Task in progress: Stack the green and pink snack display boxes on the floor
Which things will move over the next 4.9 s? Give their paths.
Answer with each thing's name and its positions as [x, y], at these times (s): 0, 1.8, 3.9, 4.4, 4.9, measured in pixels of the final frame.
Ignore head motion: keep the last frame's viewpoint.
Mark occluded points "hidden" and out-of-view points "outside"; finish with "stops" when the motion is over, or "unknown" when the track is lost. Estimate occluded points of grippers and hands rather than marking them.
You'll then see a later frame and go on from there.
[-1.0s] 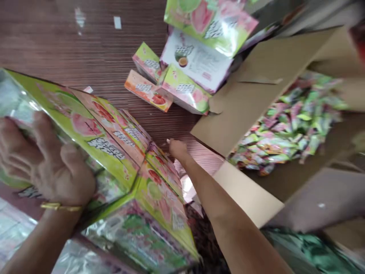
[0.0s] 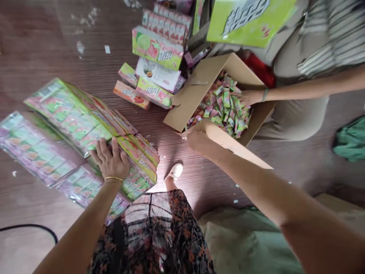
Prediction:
small white box cutter: hidden [160, 169] [162, 156] [165, 166] [54, 248]

